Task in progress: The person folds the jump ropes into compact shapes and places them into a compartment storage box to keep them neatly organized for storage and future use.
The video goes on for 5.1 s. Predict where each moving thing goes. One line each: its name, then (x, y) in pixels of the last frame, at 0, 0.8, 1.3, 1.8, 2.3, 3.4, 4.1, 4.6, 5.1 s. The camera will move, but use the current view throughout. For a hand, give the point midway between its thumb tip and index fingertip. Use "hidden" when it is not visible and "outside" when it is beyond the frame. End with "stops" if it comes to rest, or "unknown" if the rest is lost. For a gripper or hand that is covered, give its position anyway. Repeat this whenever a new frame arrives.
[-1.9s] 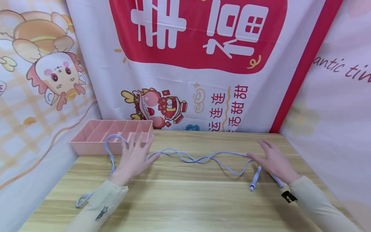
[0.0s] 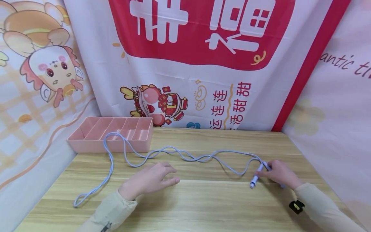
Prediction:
light blue jump rope: (195, 159) (194, 160) (194, 160) (194, 159) (191, 158) (221, 160) (228, 135) (240, 122) (243, 138)
left hand: (175, 175) (175, 172) (174, 175) (174, 176) (177, 164) (210, 157) (206, 150) (204, 147) (200, 143)
right hand: (259, 174) (262, 179) (265, 181) (261, 178) (250, 165) (223, 169) (233, 145) (245, 136) (236, 140)

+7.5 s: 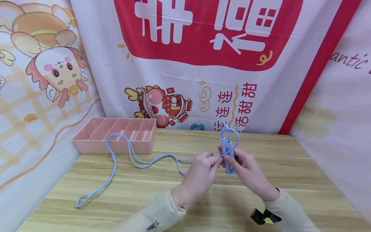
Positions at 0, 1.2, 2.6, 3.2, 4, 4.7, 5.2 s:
light blue jump rope: (228, 151) (231, 151) (253, 142) (232, 153) (228, 163) (234, 164) (232, 162)
left hand: (221, 157) (218, 161) (207, 162) (206, 143) (226, 155) (229, 165) (223, 154)
right hand: (219, 152) (220, 152) (241, 145) (229, 163) (227, 171) stops

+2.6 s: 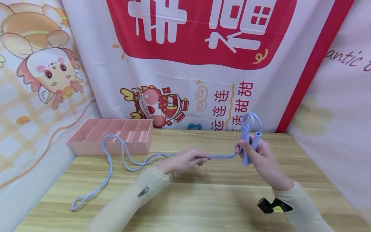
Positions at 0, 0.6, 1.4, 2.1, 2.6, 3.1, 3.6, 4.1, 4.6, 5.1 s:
light blue jump rope: (248, 140) (227, 152) (224, 163) (230, 164) (227, 161) (230, 159) (229, 158) (225, 157) stops
left hand: (203, 161) (202, 143) (221, 154) (225, 164) (218, 154) (221, 153) (221, 157) (213, 153) (213, 150) (215, 153)
right hand: (236, 144) (224, 162) (223, 171) (221, 169) (221, 168) (224, 166) (222, 165) (219, 166) stops

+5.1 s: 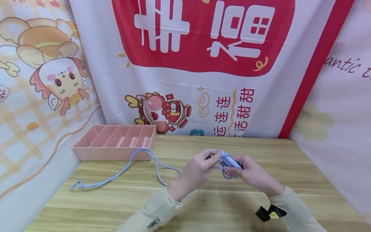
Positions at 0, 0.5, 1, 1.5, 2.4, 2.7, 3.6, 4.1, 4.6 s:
right hand: (222, 170) (222, 164) (220, 165) (221, 164) (222, 162) (222, 163) (224, 156) stops

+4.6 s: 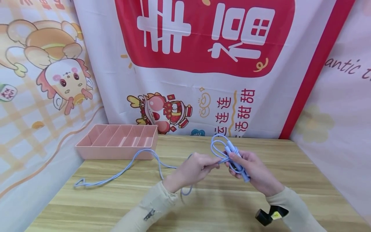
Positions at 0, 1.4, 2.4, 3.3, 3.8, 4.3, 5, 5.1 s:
light blue jump rope: (232, 159) (229, 159) (224, 168) (215, 180) (219, 176) (223, 164) (223, 160) (223, 160)
left hand: (218, 163) (214, 168) (204, 167) (208, 168) (214, 168) (216, 158) stops
right hand: (224, 153) (221, 158) (222, 174) (212, 188) (208, 175) (212, 162) (215, 159) (215, 159)

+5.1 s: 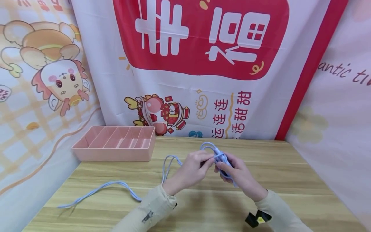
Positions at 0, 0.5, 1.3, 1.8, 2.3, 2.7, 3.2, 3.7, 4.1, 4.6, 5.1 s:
light blue jump rope: (221, 160) (223, 158) (224, 159) (223, 159) (224, 158) (225, 157) (225, 158) (226, 157) (229, 155) (228, 157) (223, 165)
left hand: (214, 161) (210, 161) (215, 162) (215, 163) (216, 162) (215, 162) (216, 166) (215, 165) (213, 163) (206, 162) (201, 161)
right hand: (213, 160) (213, 158) (215, 159) (215, 157) (216, 158) (217, 157) (216, 158) (216, 157) (221, 156) (219, 161) (215, 168)

